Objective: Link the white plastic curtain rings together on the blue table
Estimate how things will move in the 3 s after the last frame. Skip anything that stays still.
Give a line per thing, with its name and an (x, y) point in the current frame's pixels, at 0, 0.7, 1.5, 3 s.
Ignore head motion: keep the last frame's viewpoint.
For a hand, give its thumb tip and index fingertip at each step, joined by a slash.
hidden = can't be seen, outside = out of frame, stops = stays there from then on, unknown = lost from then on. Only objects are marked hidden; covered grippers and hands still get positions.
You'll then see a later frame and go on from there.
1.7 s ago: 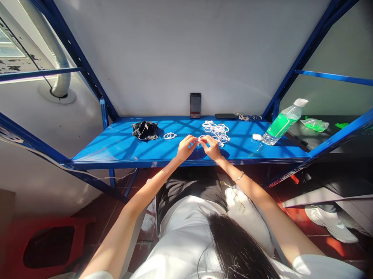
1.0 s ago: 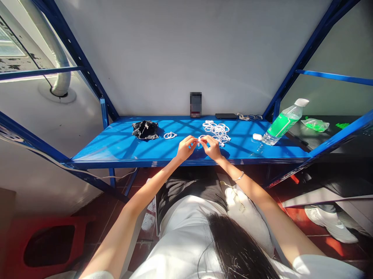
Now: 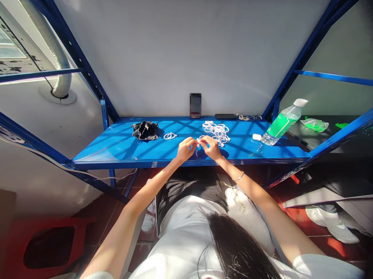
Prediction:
left hand: (198, 143)/(198, 144) (200, 144)/(199, 139) (200, 144)/(197, 135) (200, 144)/(197, 135)

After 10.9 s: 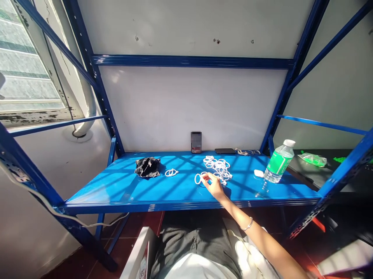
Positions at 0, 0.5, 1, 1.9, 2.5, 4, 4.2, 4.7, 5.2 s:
pair of white plastic curtain rings: (200, 178) (200, 178) (199, 178) (192, 165) (192, 168) (193, 172) stops
right hand: (202, 178)/(201, 178) (201, 178)/(201, 178) (201, 178)/(201, 178) (193, 162)/(194, 163) (194, 165)/(194, 166) (193, 171)/(193, 171) stops

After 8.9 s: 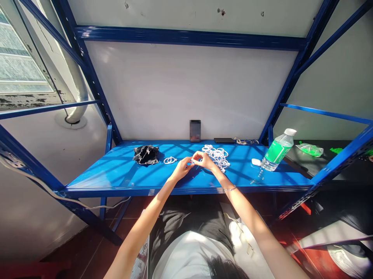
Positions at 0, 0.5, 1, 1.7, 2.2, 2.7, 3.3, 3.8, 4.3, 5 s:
left hand: (195, 164)/(196, 160) (196, 165)/(194, 157) (193, 164)/(192, 155) (193, 163)/(192, 154) (191, 160)/(190, 152) stops

